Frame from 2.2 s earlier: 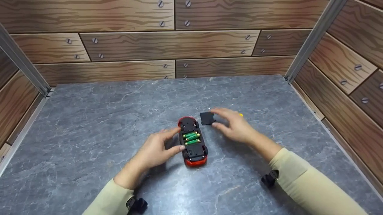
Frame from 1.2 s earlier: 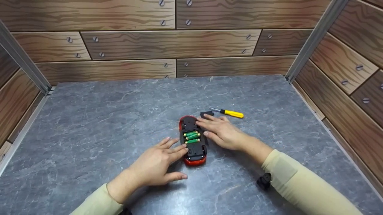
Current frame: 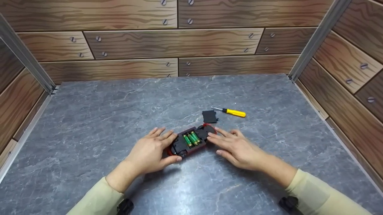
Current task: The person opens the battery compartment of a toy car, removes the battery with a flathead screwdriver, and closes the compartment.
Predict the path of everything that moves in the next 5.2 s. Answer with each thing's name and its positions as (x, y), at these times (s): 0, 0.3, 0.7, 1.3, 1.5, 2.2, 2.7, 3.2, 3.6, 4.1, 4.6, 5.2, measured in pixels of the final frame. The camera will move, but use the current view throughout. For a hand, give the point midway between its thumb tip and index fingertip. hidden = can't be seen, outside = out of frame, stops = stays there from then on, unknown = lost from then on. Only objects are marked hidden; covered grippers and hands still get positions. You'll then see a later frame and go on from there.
right hand: (217, 146) (217, 151) (216, 153) (213, 142) (210, 138) (202, 137) (200, 139) (200, 141) (200, 140) (200, 140) (200, 142) (200, 143)

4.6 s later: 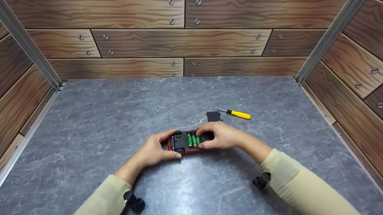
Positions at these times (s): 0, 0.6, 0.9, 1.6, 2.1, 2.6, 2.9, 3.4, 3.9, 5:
green battery: (198, 140) (199, 140) (199, 140) (200, 139) (208, 135) (216, 131) (224, 129) (231, 132) stops
right hand: (204, 143) (204, 144) (204, 144) (206, 142) (213, 137) (221, 134) (228, 133) (236, 136) stops

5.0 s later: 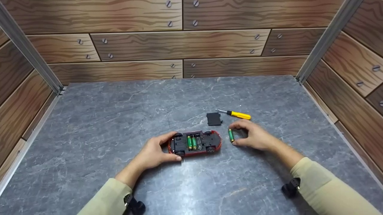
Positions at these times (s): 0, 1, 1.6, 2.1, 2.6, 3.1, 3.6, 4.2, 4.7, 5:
green battery: (194, 143) (194, 143) (194, 143) (194, 143) (194, 143) (194, 143) (194, 143) (197, 144) (211, 133) (225, 130)
right hand: (235, 138) (209, 137) (200, 145) (200, 146) (199, 146) (200, 147) (200, 147) (203, 147) (216, 137) (230, 133)

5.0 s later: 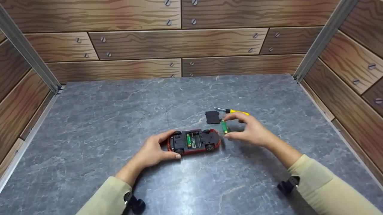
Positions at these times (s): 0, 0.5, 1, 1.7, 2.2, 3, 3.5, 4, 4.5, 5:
green battery: (224, 128) (237, 128) (239, 130) (238, 131) (237, 132) stops
right hand: (228, 131) (241, 131) (243, 132) (242, 133) (240, 134) (239, 135) (239, 135) (239, 135) (239, 134) (238, 128)

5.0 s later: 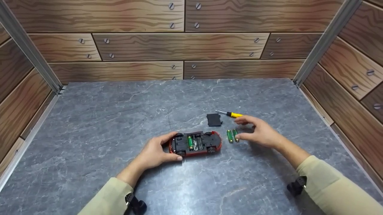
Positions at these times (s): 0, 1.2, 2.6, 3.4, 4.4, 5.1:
green battery: (190, 142) (190, 142) (190, 142) (191, 143) (192, 140) (213, 128)
right hand: (239, 131) (196, 144) (195, 144) (196, 146) (197, 143) (218, 132)

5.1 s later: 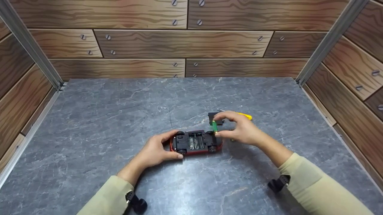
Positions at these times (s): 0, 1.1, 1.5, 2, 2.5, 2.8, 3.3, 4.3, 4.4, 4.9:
green battery: (215, 127) (245, 128) (246, 130) (245, 133) (245, 133) (244, 133) (245, 133) (244, 133) (244, 133) (245, 137)
right hand: (219, 131) (248, 130) (249, 133) (248, 135) (247, 135) (247, 136) (247, 136) (247, 135) (247, 135) (243, 127)

